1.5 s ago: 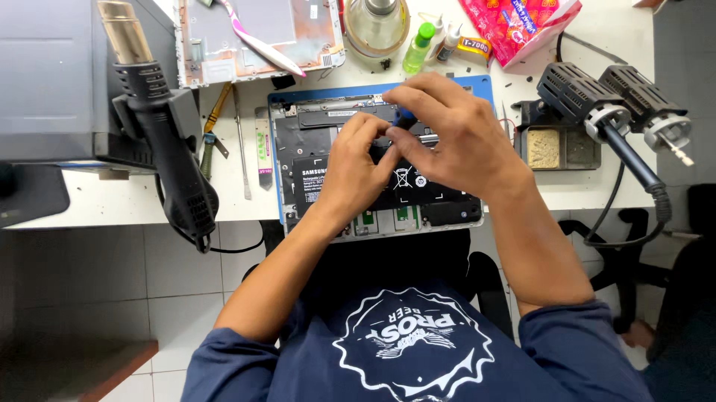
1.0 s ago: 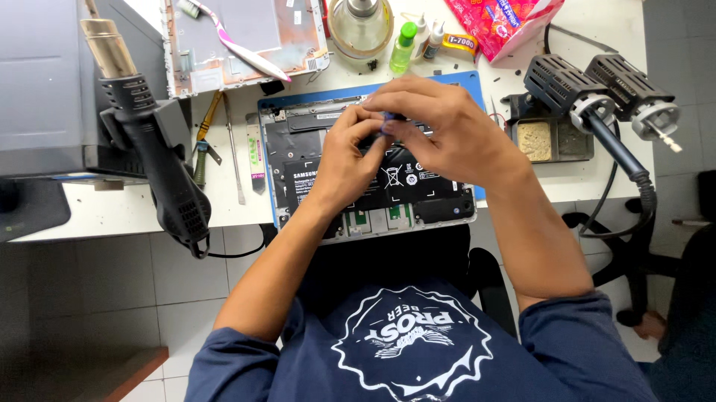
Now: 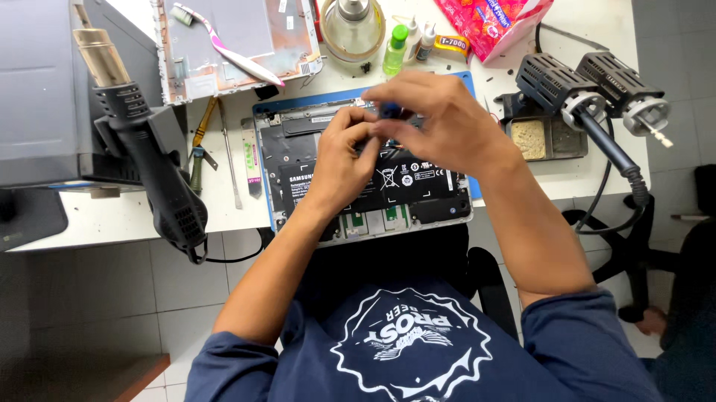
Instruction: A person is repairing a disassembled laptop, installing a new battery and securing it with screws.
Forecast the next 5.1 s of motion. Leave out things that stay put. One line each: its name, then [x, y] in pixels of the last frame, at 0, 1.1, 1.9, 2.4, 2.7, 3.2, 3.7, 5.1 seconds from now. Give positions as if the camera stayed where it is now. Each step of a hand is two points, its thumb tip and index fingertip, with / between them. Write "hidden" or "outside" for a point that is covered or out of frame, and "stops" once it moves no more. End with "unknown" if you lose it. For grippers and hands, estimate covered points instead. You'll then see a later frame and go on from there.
blue and gray screwdriver: [388, 111] [476, 109] [493, 120] [489, 121] [481, 122] [481, 125] [481, 125] [488, 124]
left hand: [381, 133]/[385, 135] [398, 139]/[406, 129] [408, 136]/[421, 130] [402, 132]/[416, 127] [409, 138]/[424, 119] [414, 144]/[424, 125] [424, 146]/[415, 138] [423, 142]/[428, 134]
right hand: [377, 123]/[359, 103] [487, 101]/[503, 83] [506, 114]/[528, 84] [494, 119]/[516, 98] [482, 121]/[510, 104] [478, 126]/[515, 108] [473, 123]/[504, 109] [498, 119]/[513, 108]

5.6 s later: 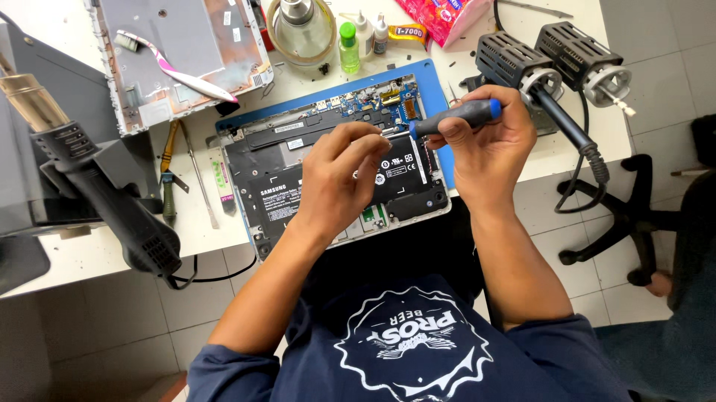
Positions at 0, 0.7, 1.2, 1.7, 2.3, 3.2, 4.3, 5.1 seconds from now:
blue and gray screwdriver: [443, 122] [456, 122] [449, 124] [447, 129] [472, 138] [452, 128] [446, 121] [438, 121]
left hand: [379, 143]/[389, 146] [349, 131]/[351, 126] [351, 134]/[356, 132] [348, 134]/[355, 131] [374, 141]/[387, 126] [412, 152]/[420, 134] [425, 141]/[429, 139] [407, 145]/[414, 119]
right hand: [443, 117]/[467, 102] [476, 115]/[494, 100] [472, 118]/[489, 100] [463, 128]/[487, 109] [469, 138]/[519, 104] [431, 128]/[448, 100] [419, 134]/[437, 105] [430, 134]/[423, 107]

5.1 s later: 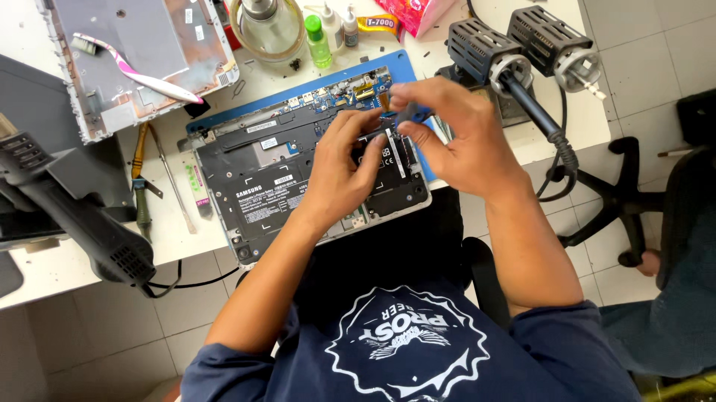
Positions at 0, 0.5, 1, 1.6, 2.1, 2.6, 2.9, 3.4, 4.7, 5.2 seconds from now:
blue and gray screwdriver: [406, 114] [396, 117] [382, 111] [379, 109] [380, 108] [380, 109] [380, 108] [379, 113] [383, 119] [382, 119]
left hand: [379, 140]/[385, 113] [327, 152]/[338, 139] [327, 166]/[338, 158] [319, 161]/[334, 152] [316, 160]/[314, 157] [322, 159]/[331, 146] [326, 158]/[326, 157] [327, 158]/[321, 149] [296, 144]/[314, 154] [303, 145]/[319, 157]
right hand: [399, 127]/[389, 100] [387, 113]/[398, 72] [384, 95]/[400, 59] [380, 95]/[396, 54] [377, 95]/[395, 60] [376, 96]/[395, 63] [378, 96]/[396, 62] [376, 107]/[400, 65] [385, 113]/[415, 79] [385, 113]/[415, 81]

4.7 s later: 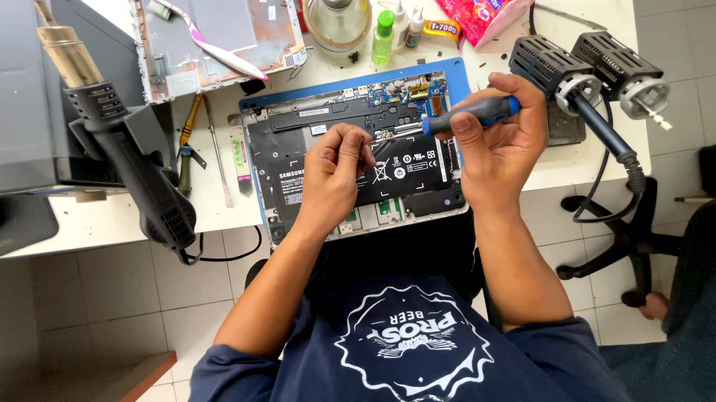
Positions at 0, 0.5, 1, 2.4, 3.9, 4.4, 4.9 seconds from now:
blue and gray screwdriver: [454, 119] [455, 120] [457, 127] [461, 138] [430, 193] [425, 191] [415, 196]
left hand: [356, 133]/[370, 146] [363, 135]/[374, 149] [360, 130]/[377, 145] [364, 134]/[386, 146] [426, 205]/[411, 190] [421, 201]/[408, 193] [381, 182]/[405, 172]
right hand: [460, 114]/[493, 86] [461, 114]/[494, 87] [456, 125]/[501, 96] [456, 151]/[510, 116] [402, 206]/[438, 180] [412, 202]/[411, 178] [404, 208]/[395, 183]

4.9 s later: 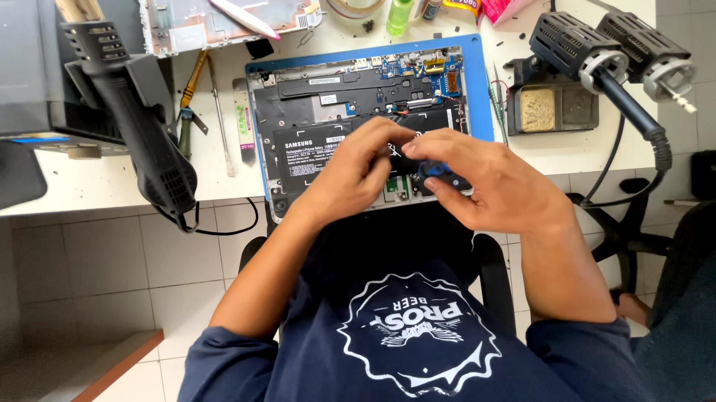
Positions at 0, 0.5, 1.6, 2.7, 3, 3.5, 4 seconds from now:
blue and gray screwdriver: [431, 170] [427, 170] [446, 71] [451, 63] [450, 62] [434, 64] [435, 67]
left hand: [392, 157]/[418, 147] [338, 120]/[361, 105] [365, 124]/[374, 119] [368, 110]/[383, 111] [369, 114]/[383, 115] [360, 117]/[372, 118] [354, 116]/[369, 122]
right hand: [418, 182]/[411, 155] [421, 177]/[416, 151] [445, 63]/[477, 17] [437, 64]/outside [445, 53]/outside [434, 43]/[455, 3] [434, 51]/[460, 11]

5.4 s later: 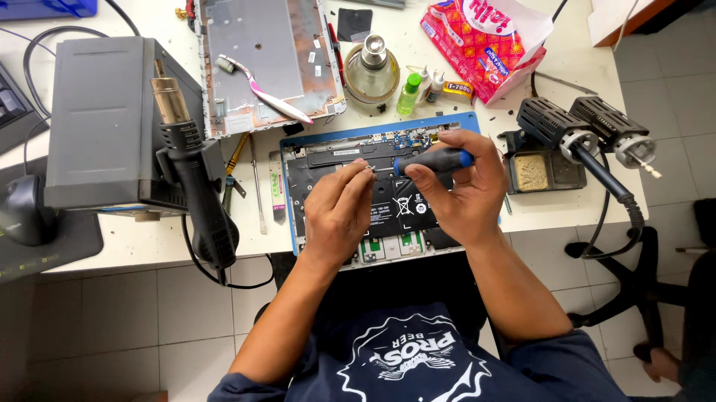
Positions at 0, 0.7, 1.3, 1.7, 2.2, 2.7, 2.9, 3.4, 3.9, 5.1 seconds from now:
blue and gray screwdriver: [425, 163] [419, 181] [441, 165] [437, 163] [429, 168] [432, 160] [434, 160] [395, 216] [383, 223] [359, 245]
left hand: [369, 175]/[372, 172] [362, 174]/[367, 174] [346, 164]/[352, 168] [342, 167]/[348, 170] [341, 170]/[347, 172] [337, 175]/[351, 174] [323, 171]/[347, 169] [325, 207]/[342, 195] [323, 208]/[340, 196] [349, 249]/[344, 249]
right hand: [413, 167]/[446, 131] [409, 187]/[436, 170] [444, 167]/[476, 149] [438, 165]/[469, 146] [432, 170]/[463, 151] [431, 164]/[458, 141] [442, 155]/[465, 127] [387, 224]/[387, 196] [377, 227]/[373, 205] [336, 264]/[356, 228]

